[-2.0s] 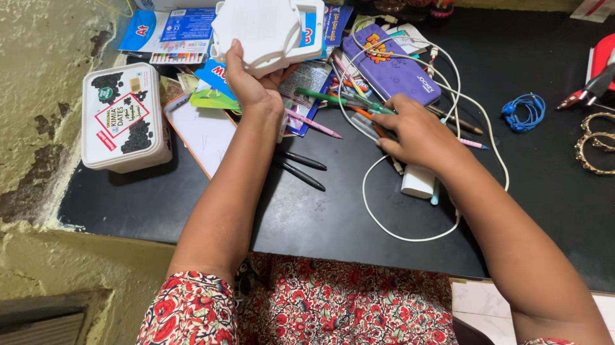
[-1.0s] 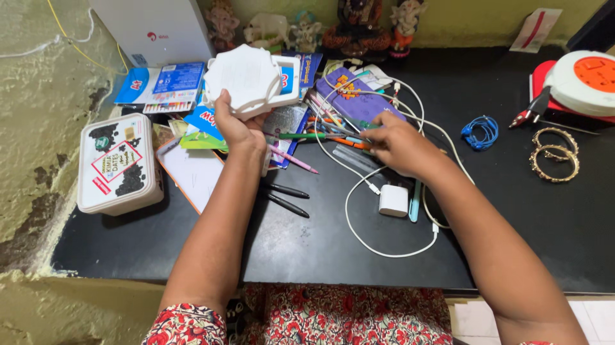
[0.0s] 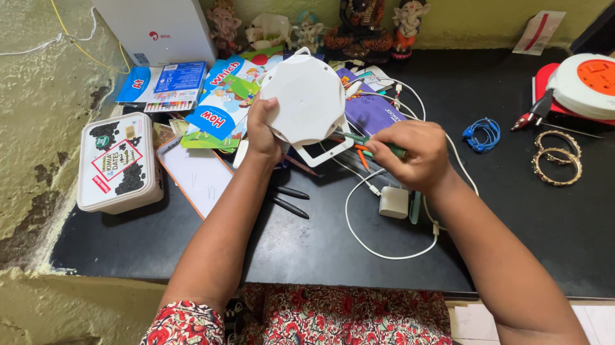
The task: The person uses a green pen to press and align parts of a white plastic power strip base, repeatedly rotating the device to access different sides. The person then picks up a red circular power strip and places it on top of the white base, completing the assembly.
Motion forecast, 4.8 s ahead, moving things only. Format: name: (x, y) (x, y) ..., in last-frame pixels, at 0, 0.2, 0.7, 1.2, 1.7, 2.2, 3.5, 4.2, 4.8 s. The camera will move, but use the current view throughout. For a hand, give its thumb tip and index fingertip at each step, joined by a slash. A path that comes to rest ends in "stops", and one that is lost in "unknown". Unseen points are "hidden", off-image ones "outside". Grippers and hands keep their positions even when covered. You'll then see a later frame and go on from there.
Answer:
white plastic power strip base: (304, 102) (306, 106) (311, 109) (314, 111) stops
green pen-like screwdriver: (377, 145) (371, 147) (373, 148) (369, 148) (359, 145) (352, 142) (363, 147) (361, 137) (365, 141)
left hand: (272, 101)/(280, 81) (275, 104)/(284, 83) (281, 106)/(289, 87) (288, 108)/(293, 88) (295, 111)/(297, 91) stops
right hand: (370, 144)/(376, 143) (366, 145)/(373, 146) (366, 145)/(374, 146) (356, 148)/(366, 148) (356, 153)/(358, 131) (346, 151)/(359, 142) (350, 152)/(373, 148) (360, 143)/(363, 130) (373, 147)/(371, 136)

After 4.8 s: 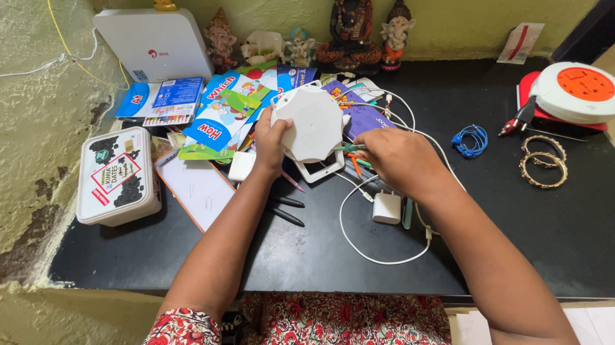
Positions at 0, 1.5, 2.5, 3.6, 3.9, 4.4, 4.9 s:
right hand: (363, 154)/(361, 143) (353, 150)/(385, 158) (353, 151)/(384, 160) (350, 153)/(355, 138) (346, 158)/(348, 145) (366, 155)/(357, 143) (362, 157)/(364, 146)

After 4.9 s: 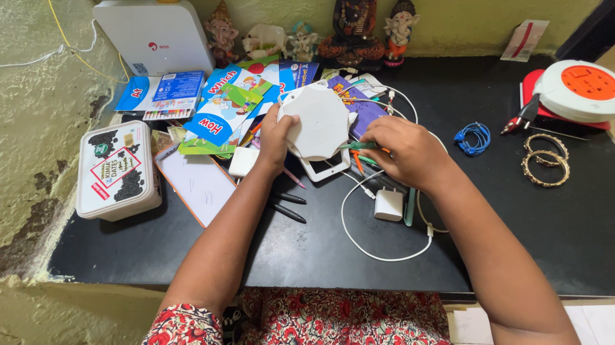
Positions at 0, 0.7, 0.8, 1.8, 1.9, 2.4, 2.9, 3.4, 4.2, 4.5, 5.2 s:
white plastic power strip base: (314, 124) (317, 124) (316, 124) (329, 108) (328, 109) (317, 108) (316, 100) (312, 97) (316, 97) (315, 96) (311, 97)
green pen-like screwdriver: (365, 146) (365, 142) (364, 144) (371, 132) (368, 133) (354, 142) (353, 139) (353, 140) (345, 137) (355, 138) (346, 137)
left hand: (293, 117)/(295, 104) (296, 115)/(298, 104) (296, 114)/(298, 105) (321, 140)/(306, 103) (328, 140)/(305, 102) (321, 130)/(296, 105) (321, 128)/(290, 94) (319, 125)/(286, 91) (323, 127)/(287, 92) (321, 126)/(284, 92) (318, 126)/(282, 94)
right hand: (365, 153)/(368, 142) (356, 147)/(359, 118) (361, 151)/(354, 124) (360, 136)/(368, 126) (358, 139)/(366, 128) (348, 150)/(356, 139) (348, 145)/(368, 143) (354, 152)/(353, 126) (351, 142)/(361, 144) (350, 143)/(362, 122) (356, 147)/(355, 136)

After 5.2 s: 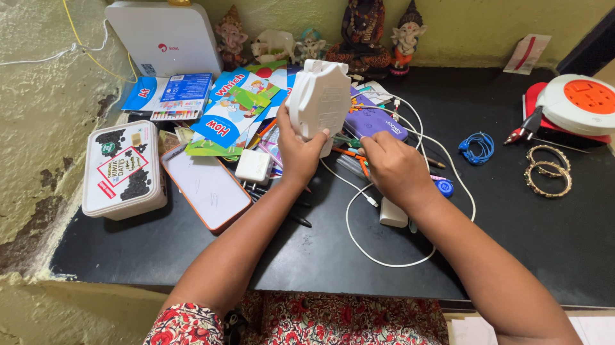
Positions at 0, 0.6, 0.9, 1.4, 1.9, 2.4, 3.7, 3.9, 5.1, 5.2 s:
white plastic power strip base: (320, 103) (319, 102) (317, 104) (322, 102) (309, 100) (306, 97) (318, 104) stops
left hand: (326, 131)/(292, 98) (324, 133)/(292, 100) (321, 131)/(290, 99) (324, 134)/(296, 97) (314, 126)/(284, 98) (307, 123)/(282, 96) (317, 131)/(296, 99) (319, 133)/(295, 98) (312, 130)/(292, 99) (313, 131)/(293, 99)
right hand: (364, 153)/(364, 142) (359, 156)/(359, 145) (359, 157)/(356, 145) (358, 150)/(367, 148) (362, 157)/(359, 147) (367, 153)/(364, 146) (367, 164)/(356, 150) (365, 165)/(355, 153) stops

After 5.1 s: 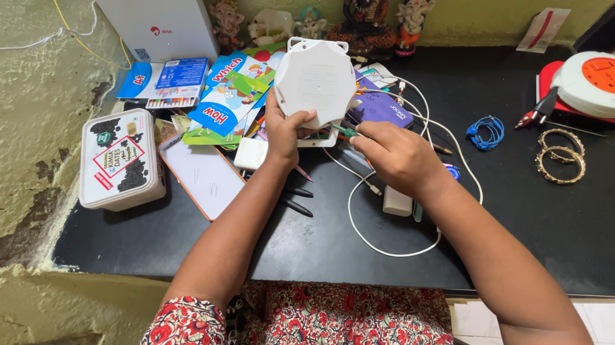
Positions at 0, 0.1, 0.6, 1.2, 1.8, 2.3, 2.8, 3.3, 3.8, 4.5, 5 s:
white plastic power strip base: (315, 85) (316, 85) (320, 87) (314, 83) (316, 80) (326, 79) (333, 84) (333, 85) (335, 83) (320, 78) (289, 89)
green pen-like screwdriver: (349, 132) (350, 132) (346, 132) (349, 130) (355, 124) (349, 125) (346, 133) (345, 130) (350, 127) (358, 128) (408, 123)
left hand: (311, 112)/(289, 79) (313, 113)/(291, 79) (317, 116)/(293, 79) (316, 116)/(283, 80) (319, 112)/(297, 87) (330, 113)/(310, 89) (333, 118)/(315, 91) (332, 120)/(316, 95) (332, 122)/(314, 90) (319, 116)/(298, 81) (276, 96)/(286, 90)
right hand: (366, 149)/(356, 137) (365, 148)/(358, 138) (353, 149)/(356, 139) (357, 138)/(360, 133) (378, 135)/(366, 120) (370, 142)/(359, 123) (361, 148)/(357, 132) (351, 145)/(358, 140) (356, 138)/(354, 129) (372, 124)/(362, 138) (393, 132)/(400, 117)

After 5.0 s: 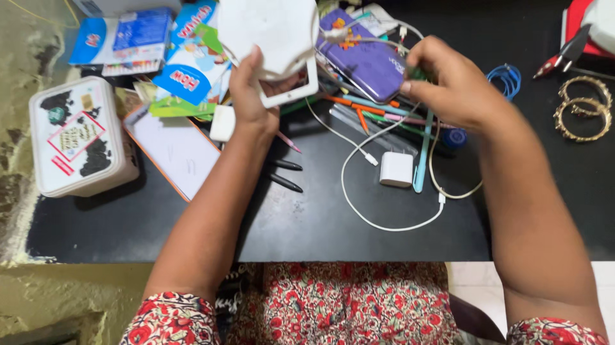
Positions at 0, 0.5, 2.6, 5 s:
white plastic power strip base: (269, 38) (269, 66) (250, 67) hidden
green pen-like screwdriver: (415, 73) (411, 116) (442, 66) hidden
left hand: (253, 49)/(266, 39) (235, 53)/(256, 46) (207, 49)/(227, 45) unknown
right hand: (397, 86)/(405, 66) (407, 139)/(412, 104) (426, 84)/(418, 69) (324, 155)/(305, 134)

